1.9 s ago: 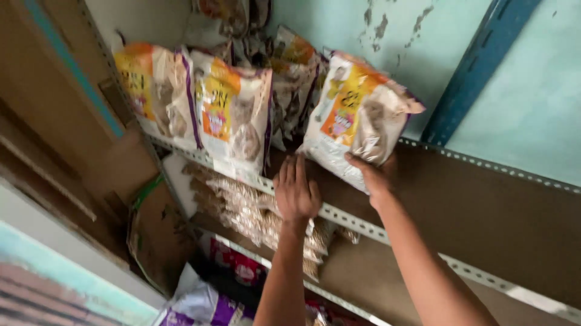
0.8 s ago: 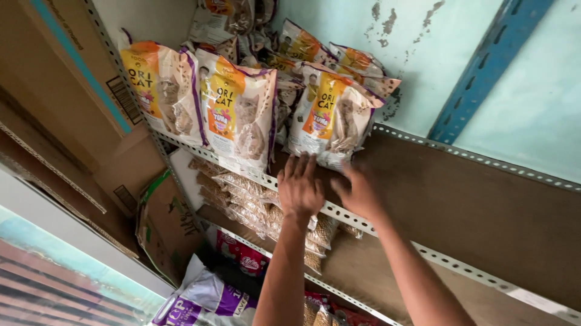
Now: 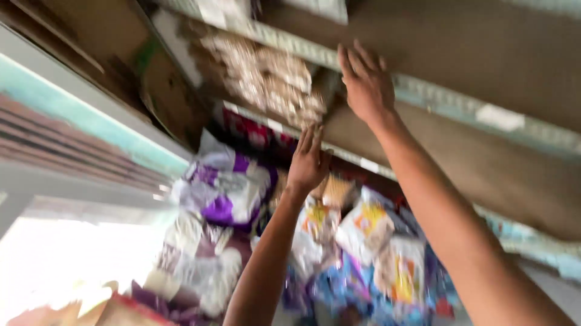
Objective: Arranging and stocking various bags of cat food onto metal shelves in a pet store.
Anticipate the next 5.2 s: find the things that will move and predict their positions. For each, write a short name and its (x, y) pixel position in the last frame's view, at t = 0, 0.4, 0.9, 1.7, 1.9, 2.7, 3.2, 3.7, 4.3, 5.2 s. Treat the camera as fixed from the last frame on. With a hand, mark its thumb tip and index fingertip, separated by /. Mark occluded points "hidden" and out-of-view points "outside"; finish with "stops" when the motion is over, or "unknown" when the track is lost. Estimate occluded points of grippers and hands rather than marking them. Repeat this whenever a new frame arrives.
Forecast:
white and orange Ori Cat food bag: (365, 229) (365, 229) (373, 220) (377, 226) (386, 234) outside outside (294, 203) outside outside
left hand: (328, 151)/(322, 127) (330, 257)/(329, 245) (356, 232)/(356, 223) (374, 228)/(367, 214) (378, 239)/(369, 214) (460, 323)/(428, 269) outside/(291, 284) (273, 238)/(272, 168) (275, 7)/outside (280, 15)/outside
right hand: (346, 80)/(341, 49) (362, 222)/(366, 210) (372, 231)/(392, 231) (381, 236)/(390, 235) (391, 241)/(402, 231) (459, 312)/(448, 270) outside/(365, 287) (279, 254)/(326, 201) outside (295, 11)/(319, 1)

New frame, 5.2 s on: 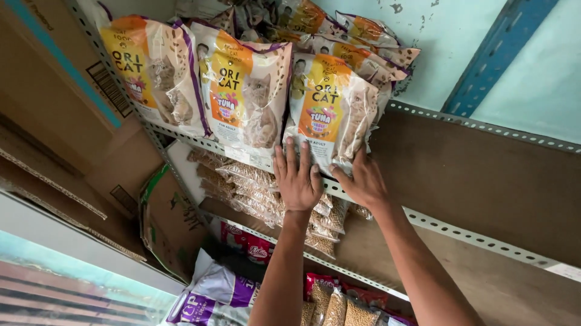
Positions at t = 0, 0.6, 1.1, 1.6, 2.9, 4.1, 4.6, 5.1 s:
white and orange Ori Cat food bag: outside outside outside outside outside (486, 161) (451, 83) (440, 90)
left hand: (316, 165)/(305, 141) (326, 204)/(324, 170) outside outside outside (472, 208)/(437, 169) (438, 170)/(435, 140) (434, 136)/(426, 87)
right hand: (331, 160)/(352, 148) (342, 186)/(362, 165) outside outside outside (484, 222)/(511, 191) (453, 117)/(472, 100) (436, 117)/(451, 105)

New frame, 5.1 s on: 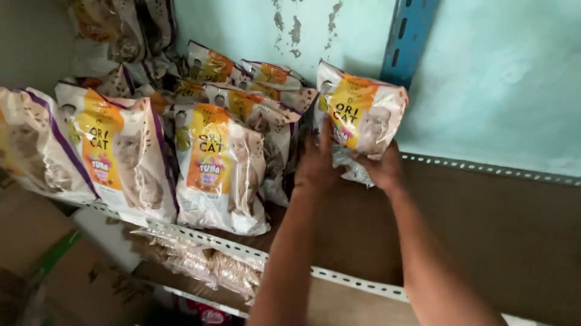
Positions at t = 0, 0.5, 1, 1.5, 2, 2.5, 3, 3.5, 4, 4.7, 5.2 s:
white and orange Ori Cat food bag: (358, 120) (352, 113) (350, 112) (338, 129) stops
left hand: (343, 170)/(323, 120) (349, 161)/(336, 130) (335, 159)/(336, 146) (350, 236)/(347, 222) (346, 254)/(337, 247) outside outside outside outside outside unknown
right hand: (347, 149)/(362, 136) (369, 151)/(377, 129) (360, 160)/(371, 147) (344, 175)/(350, 145) (354, 234)/(346, 215) outside outside outside outside outside unknown

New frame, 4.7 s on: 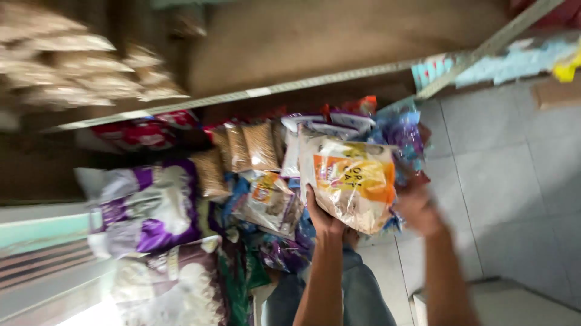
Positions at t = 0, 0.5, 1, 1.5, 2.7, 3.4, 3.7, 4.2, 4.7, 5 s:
white and orange Ori Cat food bag: (348, 179) (340, 220) outside hidden outside outside outside stops
left hand: (306, 182)/(328, 172) (207, 322)/(243, 292) unknown
right hand: (422, 174)/(405, 169) (341, 257)/(371, 216) outside/(357, 241) outside outside outside outside outside (236, 59)/(219, 21) (310, 161)/(305, 146)

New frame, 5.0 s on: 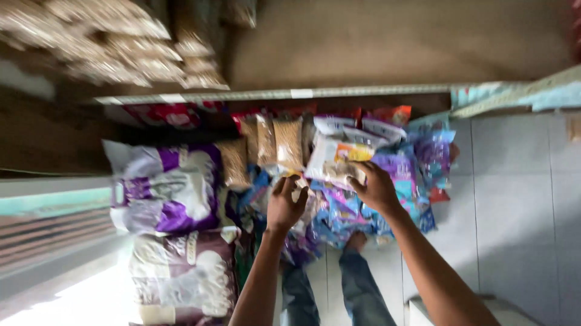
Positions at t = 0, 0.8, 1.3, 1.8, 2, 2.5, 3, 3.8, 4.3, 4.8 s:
white and orange Ori Cat food bag: (338, 161) (340, 162) (342, 160) (350, 165) (351, 172) (369, 199) (141, 220) outside outside hidden
left hand: (306, 188)/(299, 178) (331, 180)/(324, 164) (327, 187)/(323, 165) (312, 174)/(298, 160) (316, 175)/(306, 166) (279, 266)/(265, 225) outside/(14, 268) outside outside outside
right hand: (351, 179)/(348, 163) (348, 177)/(364, 173) (344, 171)/(356, 172) (354, 180)/(358, 174) (366, 193)/(368, 183) outside/(410, 264) (213, 310)/(281, 212) outside outside outside

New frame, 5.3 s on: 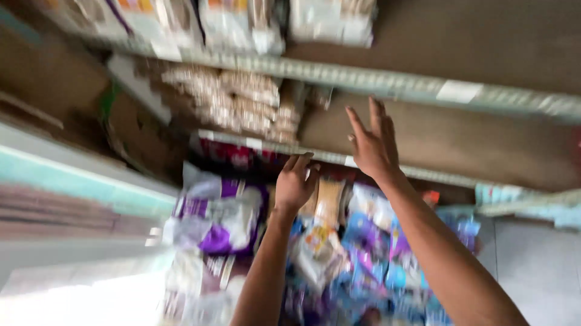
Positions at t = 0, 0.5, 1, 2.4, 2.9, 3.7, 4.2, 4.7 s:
white and orange Ori Cat food bag: (318, 254) (318, 254) (313, 248) (330, 279) (352, 304) (379, 234) (365, 146) outside
left hand: (317, 167)/(313, 156) (305, 271)/(302, 263) (307, 266)/(295, 264) (296, 260)/(303, 257) (310, 292)/(313, 287) outside (362, 241)/(321, 190) (313, 23)/outside
right hand: (351, 137)/(350, 110) (337, 271)/(339, 263) (319, 253)/(335, 254) (347, 305)/(351, 266) outside (502, 200)/(489, 215) (365, 244)/(407, 182) (334, 35)/(367, 14)

